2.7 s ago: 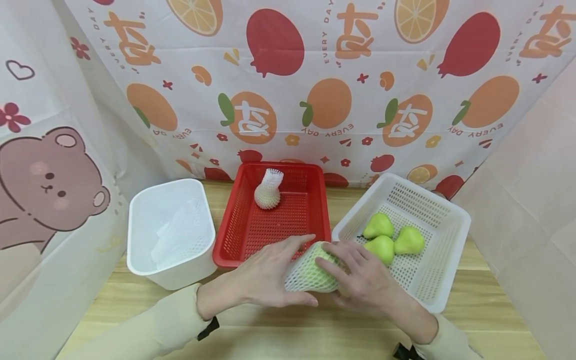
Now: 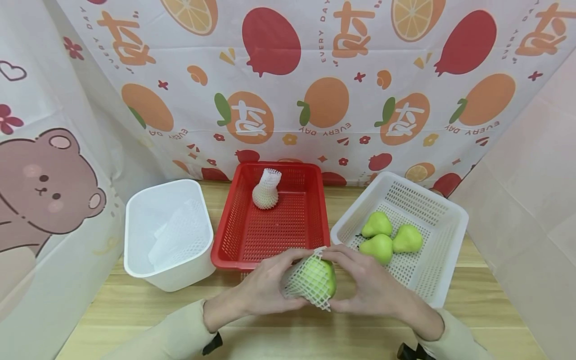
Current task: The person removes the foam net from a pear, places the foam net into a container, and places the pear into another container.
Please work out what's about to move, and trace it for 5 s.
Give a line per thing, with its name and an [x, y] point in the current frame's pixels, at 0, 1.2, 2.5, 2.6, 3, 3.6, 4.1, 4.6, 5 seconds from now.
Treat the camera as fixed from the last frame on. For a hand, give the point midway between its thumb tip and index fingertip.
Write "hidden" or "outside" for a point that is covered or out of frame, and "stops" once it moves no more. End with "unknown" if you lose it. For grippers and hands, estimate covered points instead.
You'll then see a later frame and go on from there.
green pear: [316, 278] [336, 271] [363, 269] [364, 269] [367, 266] [367, 265] [367, 265] [368, 263] [374, 260]
white foam net: [307, 279] [302, 275] [240, 229] [236, 226] [205, 199] [176, 183] [175, 186] [175, 193] [176, 193]
left hand: [296, 278] [285, 277] [220, 232] [215, 228] [183, 201] [153, 185] [152, 187] [151, 195] [149, 196]
right hand: [308, 281] [324, 276] [353, 273] [354, 272] [357, 271] [357, 270] [357, 269] [358, 268] [365, 263]

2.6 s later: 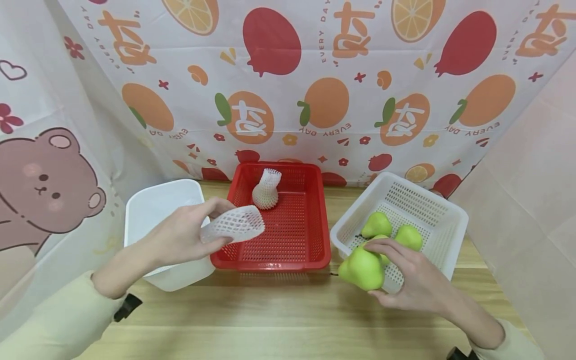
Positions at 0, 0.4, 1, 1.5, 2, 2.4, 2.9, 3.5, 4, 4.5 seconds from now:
green pear: [364, 269] [366, 266] [366, 266] [367, 266] [368, 264] [374, 261] [390, 252] [409, 248] [409, 255] [404, 263]
white foam net: [236, 225] [205, 198] [176, 182] [174, 185] [175, 193] stops
left hand: [215, 228] [183, 200] [152, 185] [152, 186] [151, 194] [149, 195] [170, 192] [206, 209] [227, 231] [241, 257]
right hand: [353, 273] [357, 271] [357, 270] [357, 269] [358, 268] [365, 263] [380, 255] [399, 251] [397, 258] [392, 264]

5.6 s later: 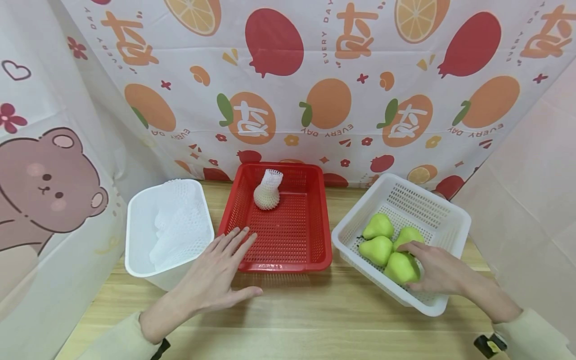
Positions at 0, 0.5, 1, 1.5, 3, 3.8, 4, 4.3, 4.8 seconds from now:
left hand: [244, 263] [242, 262] [243, 263] [243, 262] [258, 236] [257, 192] [260, 188] [255, 183] [254, 178]
right hand: [388, 269] [390, 270] [391, 270] [391, 257] [346, 265] [342, 266] stops

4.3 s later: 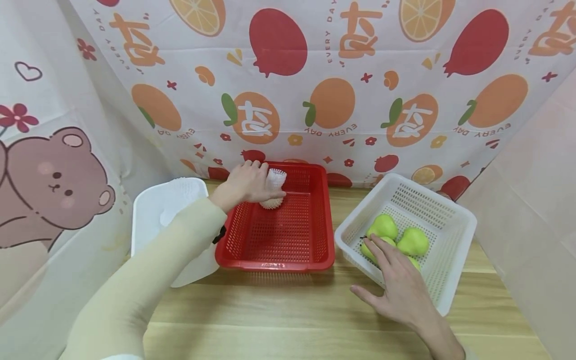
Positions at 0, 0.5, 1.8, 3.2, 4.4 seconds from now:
green pear: [270, 197] [270, 197] [273, 199] [280, 202] [282, 204]
white foam net: [274, 188] [274, 188] [277, 191] [289, 197] [294, 197]
left hand: [258, 182] [258, 177] [259, 195] [268, 199] [273, 202]

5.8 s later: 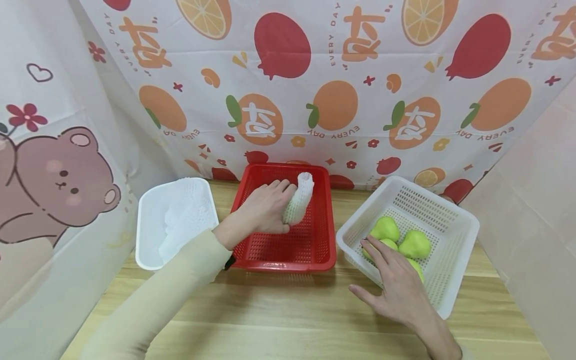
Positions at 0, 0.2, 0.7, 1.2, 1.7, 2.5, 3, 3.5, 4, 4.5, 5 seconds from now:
green pear: [289, 211] [290, 213] [295, 228] [293, 256] [290, 279] [290, 316] [289, 322] [288, 323] [289, 324] [294, 306] [301, 287]
white foam net: [298, 201] [298, 203] [301, 217] [298, 245] [295, 268] [298, 308] [298, 314] [297, 316] [299, 317] [303, 301] [307, 282]
left hand: [278, 211] [280, 215] [282, 230] [278, 259] [275, 281] [275, 316] [275, 322] [272, 324] [278, 323] [283, 306] [288, 284]
right hand: [342, 266] [342, 265] [342, 266] [343, 267] [342, 267] [341, 269] [338, 271] [337, 272] [336, 276] [329, 280] [318, 286]

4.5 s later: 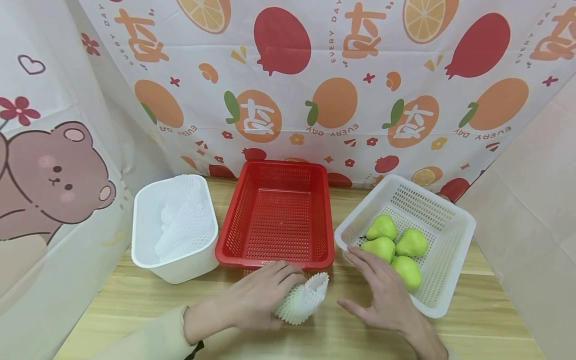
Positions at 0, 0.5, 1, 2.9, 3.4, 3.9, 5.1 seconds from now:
green pear: [292, 304] [300, 285] [302, 278] [314, 276] [317, 278] hidden [329, 273]
white foam net: [301, 299] [306, 280] [307, 273] [317, 269] [319, 270] hidden [316, 277]
left hand: [281, 304] [287, 282] [292, 278] [300, 283] [302, 282] [291, 279] [302, 268]
right hand: [327, 279] [317, 285] [308, 284] unknown

